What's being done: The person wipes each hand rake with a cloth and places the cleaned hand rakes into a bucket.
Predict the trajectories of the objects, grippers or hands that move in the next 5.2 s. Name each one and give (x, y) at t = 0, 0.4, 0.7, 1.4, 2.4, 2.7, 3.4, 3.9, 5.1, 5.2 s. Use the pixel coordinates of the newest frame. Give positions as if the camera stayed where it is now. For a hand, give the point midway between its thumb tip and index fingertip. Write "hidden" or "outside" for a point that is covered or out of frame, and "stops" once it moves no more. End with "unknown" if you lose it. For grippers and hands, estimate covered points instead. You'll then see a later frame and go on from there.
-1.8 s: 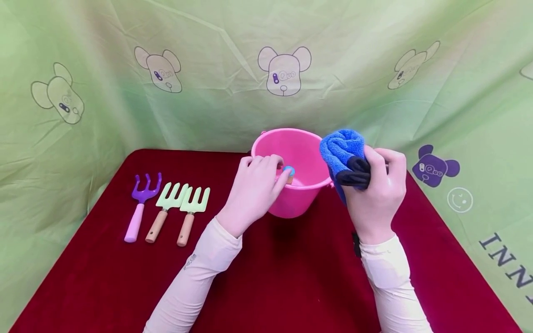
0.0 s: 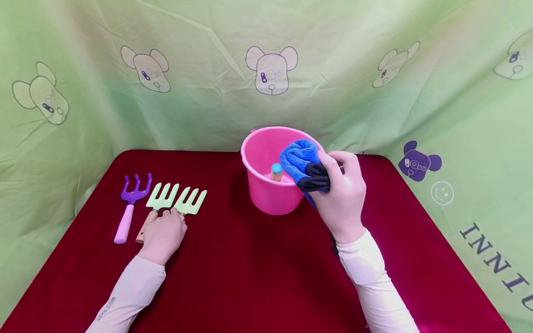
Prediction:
blue cloth with black trim: (303, 166) (294, 173) (298, 170) (303, 170) (297, 164) (296, 168) (292, 171) (293, 171) (299, 169) (300, 168)
light green hand rake with wooden handle: (185, 212) (186, 209) (185, 198) (215, 163) (266, 158) (274, 171) (275, 177) (274, 177) (278, 174) (278, 174)
left hand: (181, 223) (185, 221) (184, 210) (213, 174) (267, 171) (279, 179) (280, 186) (277, 181) (287, 185) (287, 184)
right hand: (317, 162) (308, 169) (312, 167) (317, 166) (314, 159) (311, 163) (307, 165) (307, 166) (316, 161) (317, 159)

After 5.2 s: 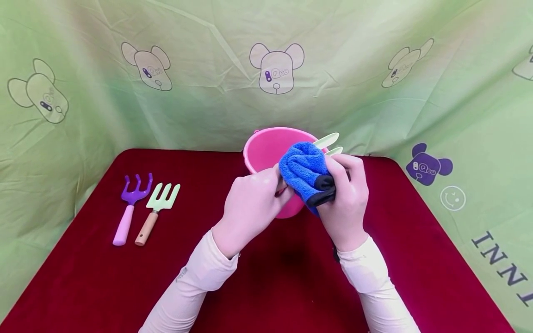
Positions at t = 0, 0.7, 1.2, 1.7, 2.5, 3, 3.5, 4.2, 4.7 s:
blue cloth with black trim: (306, 173) (315, 170) (325, 165) (337, 162) (353, 158) (362, 159) (327, 174) (311, 181) (312, 179)
left hand: (292, 189) (291, 187) (286, 189) (283, 191) (283, 192) (278, 190) (281, 189) (293, 195) (294, 196)
right hand: (324, 164) (327, 162) (337, 159) (350, 156) (368, 150) (377, 151) (338, 170) (330, 173) (333, 170)

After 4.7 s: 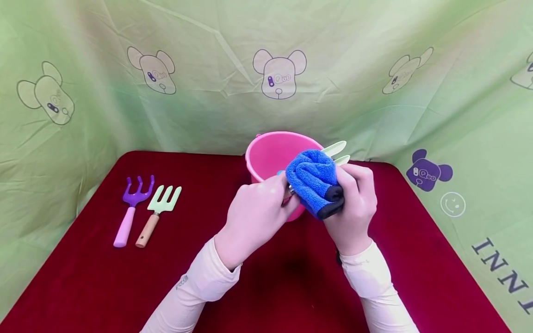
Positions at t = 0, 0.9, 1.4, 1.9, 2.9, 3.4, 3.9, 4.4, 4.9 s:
blue cloth with black trim: (314, 182) (320, 181) (329, 176) (336, 173) (351, 167) (360, 164) (357, 163) (354, 164) (349, 164)
light green hand rake with wooden handle: (291, 186) (295, 188) (296, 186) (295, 187) (293, 186) (289, 182) (273, 159) (268, 169) (266, 161)
left hand: (295, 199) (294, 198) (293, 197) (292, 197) (286, 197) (283, 188) (271, 167) (270, 160) (273, 152)
right hand: (334, 173) (343, 171) (342, 171) (349, 167) (370, 161) (378, 157) (376, 155) (372, 156) (367, 157)

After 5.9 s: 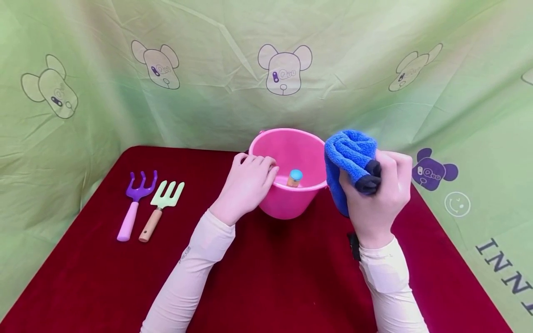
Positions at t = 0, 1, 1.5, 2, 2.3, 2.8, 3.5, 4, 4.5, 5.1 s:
blue cloth with black trim: (350, 164) (347, 165) (344, 166) (339, 166) (339, 167) (350, 167) (343, 168) (324, 173) (320, 177) (324, 179)
light green hand rake with wooden handle: (160, 207) (160, 207) (160, 207) (160, 207) (160, 207) (160, 207) (162, 212) (174, 200) (192, 177) (256, 171)
left hand: (280, 169) (274, 161) (273, 161) (253, 165) (207, 178) (160, 208) (162, 220) (173, 206) (190, 183) (251, 174)
right hand: (367, 156) (363, 158) (359, 158) (354, 158) (355, 158) (365, 159) (359, 160) (337, 166) (329, 170) (332, 173)

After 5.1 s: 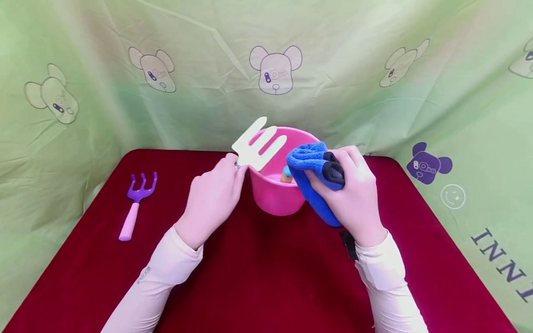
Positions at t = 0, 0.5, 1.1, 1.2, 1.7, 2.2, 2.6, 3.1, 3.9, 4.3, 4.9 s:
blue cloth with black trim: (314, 173) (316, 173) (307, 173) (307, 172) (308, 175) (300, 170) (304, 163) (303, 150) (279, 152) (287, 150) (292, 149)
light green hand rake with wooden handle: (241, 163) (286, 168) (280, 172) (280, 172) (279, 172) (277, 171) (274, 168) (279, 174) (271, 177) (276, 177) (281, 175)
left hand: (244, 171) (283, 178) (283, 181) (282, 181) (278, 179) (278, 178) (274, 176) (278, 182) (275, 180) (283, 182) (288, 178)
right hand: (321, 167) (322, 167) (314, 167) (314, 167) (315, 158) (311, 160) (317, 149) (320, 153) (284, 165) (296, 159) (304, 154)

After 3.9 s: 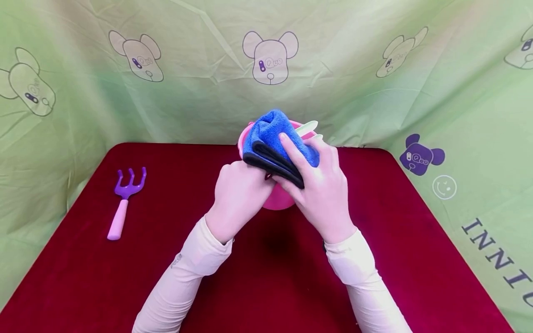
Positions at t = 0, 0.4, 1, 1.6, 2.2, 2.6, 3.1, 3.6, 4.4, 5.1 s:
blue cloth with black trim: (277, 146) (285, 143) (291, 142) (297, 140) (304, 138) (300, 140) (278, 149) (282, 148) (289, 146) (296, 146)
light green hand rake with wooden handle: (272, 173) (277, 173) (282, 171) (281, 167) (280, 166) (278, 166) (275, 174) (276, 174) (281, 171) (283, 171)
left hand: (272, 175) (281, 178) (286, 173) (283, 173) (277, 174) (276, 173) (275, 177) (277, 180) stops
right hand: (282, 159) (295, 153) (304, 147) (311, 142) (320, 139) (315, 144) (295, 155) (298, 152) (306, 149) (320, 157)

